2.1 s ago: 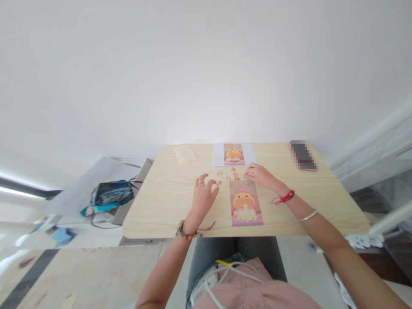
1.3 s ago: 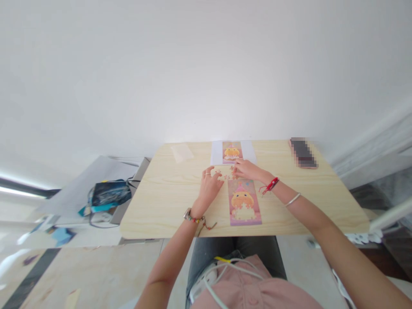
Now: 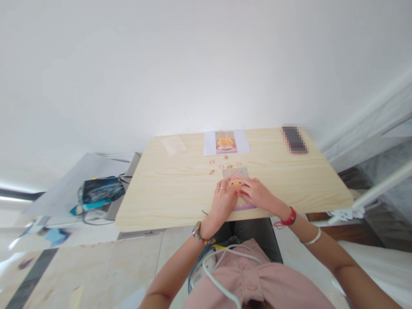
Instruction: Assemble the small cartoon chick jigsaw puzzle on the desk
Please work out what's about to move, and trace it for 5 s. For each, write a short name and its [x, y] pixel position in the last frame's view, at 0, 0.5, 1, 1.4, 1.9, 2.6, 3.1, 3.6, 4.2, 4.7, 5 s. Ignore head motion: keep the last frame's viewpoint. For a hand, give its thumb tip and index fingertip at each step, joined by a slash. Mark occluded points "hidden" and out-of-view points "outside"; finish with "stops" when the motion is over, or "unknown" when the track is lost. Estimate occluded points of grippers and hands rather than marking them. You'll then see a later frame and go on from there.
small pale pink jigsaw piece: [239, 164] [239, 164] [239, 164] [239, 164] [239, 164] [235, 165] [238, 184] hidden hidden hidden hidden
left hand: [235, 194]/[237, 194] [222, 186]/[223, 185] [211, 180]/[211, 181] [213, 177]/[212, 175] [202, 176]/[203, 173] [224, 172]/[224, 169] [235, 190]/[236, 189] [234, 200]/[236, 201] [236, 199]/[237, 202] [222, 183]/[223, 183] [215, 170]/[216, 169]
right hand: [240, 194]/[241, 194] [248, 172]/[246, 175] [240, 165]/[240, 165] [234, 168]/[235, 168] [235, 164]/[235, 164] [237, 165]/[238, 164] [240, 188]/[242, 187] [241, 196]/[243, 197] [242, 198]/[243, 202] [234, 176]/[234, 178] [224, 165]/[220, 166]

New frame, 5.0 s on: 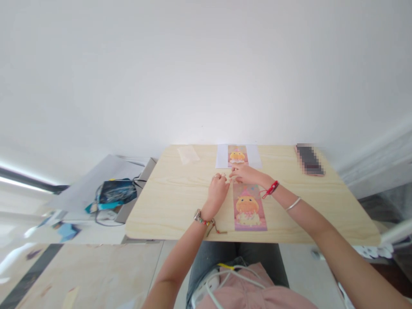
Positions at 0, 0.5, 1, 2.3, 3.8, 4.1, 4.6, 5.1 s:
small pink and cream jigsaw piece: [230, 179] [231, 180] [242, 192] hidden hidden hidden hidden hidden
small pink and yellow jigsaw piece: [223, 174] [223, 174] [223, 174] [223, 174] [224, 172] [226, 173] [242, 188] [257, 217]
left hand: [226, 183]/[226, 181] [229, 182]/[229, 182] [239, 196]/[239, 193] [241, 217]/[241, 220] [224, 174]/[221, 175] [224, 176]/[223, 176] [239, 194]/[239, 191] [252, 219]/[251, 215]
right hand: [235, 179]/[231, 179] [233, 181]/[233, 180] [244, 195]/[244, 192] [247, 217]/[247, 219] [232, 173]/[227, 171] [227, 176]/[227, 174] [246, 193]/[244, 191] [259, 219]/[258, 219]

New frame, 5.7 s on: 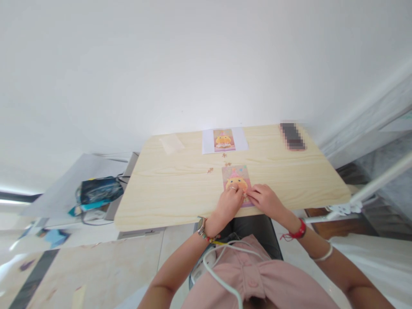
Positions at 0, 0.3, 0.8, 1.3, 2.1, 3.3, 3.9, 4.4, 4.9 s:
small orange-brown jigsaw piece: [228, 164] [228, 164] [228, 164] [228, 164] [228, 164] [226, 159] [230, 165] [245, 196] hidden
left hand: [243, 196]/[241, 196] [241, 197]/[241, 197] [241, 195]/[242, 196] [210, 181]/[210, 179] [215, 169]/[216, 166] [225, 162]/[223, 162] [229, 166]/[228, 165] [242, 201]/[241, 199] [242, 200]/[242, 198]
right hand: [248, 197]/[248, 198] [248, 197]/[248, 199] [247, 195]/[247, 198] [247, 178]/[246, 181] [229, 164]/[229, 165] [229, 162]/[227, 161] [233, 166]/[233, 164] [248, 201]/[249, 200] [249, 201]/[247, 201]

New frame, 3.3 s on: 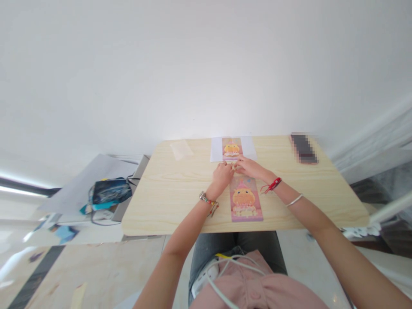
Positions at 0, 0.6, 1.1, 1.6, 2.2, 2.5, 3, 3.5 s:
small orange-brown jigsaw piece: [234, 168] [239, 174] [252, 209] hidden hidden hidden hidden hidden
small brown and pink jigsaw piece: [233, 164] [233, 164] [233, 164] [233, 164] [233, 164] [233, 164] [231, 162] [236, 177]
left hand: [232, 171]/[231, 170] [237, 176]/[236, 174] [249, 213]/[248, 211] [249, 212]/[249, 210] [240, 198]/[242, 197] [226, 180]/[226, 177] [230, 167]/[230, 167] [234, 180]/[234, 177]
right hand: [236, 171]/[235, 169] [241, 176]/[241, 174] [255, 214]/[256, 212] [257, 214]/[254, 214] [250, 181]/[247, 183] [236, 164]/[232, 165] [233, 166]/[229, 163] [240, 178]/[239, 177]

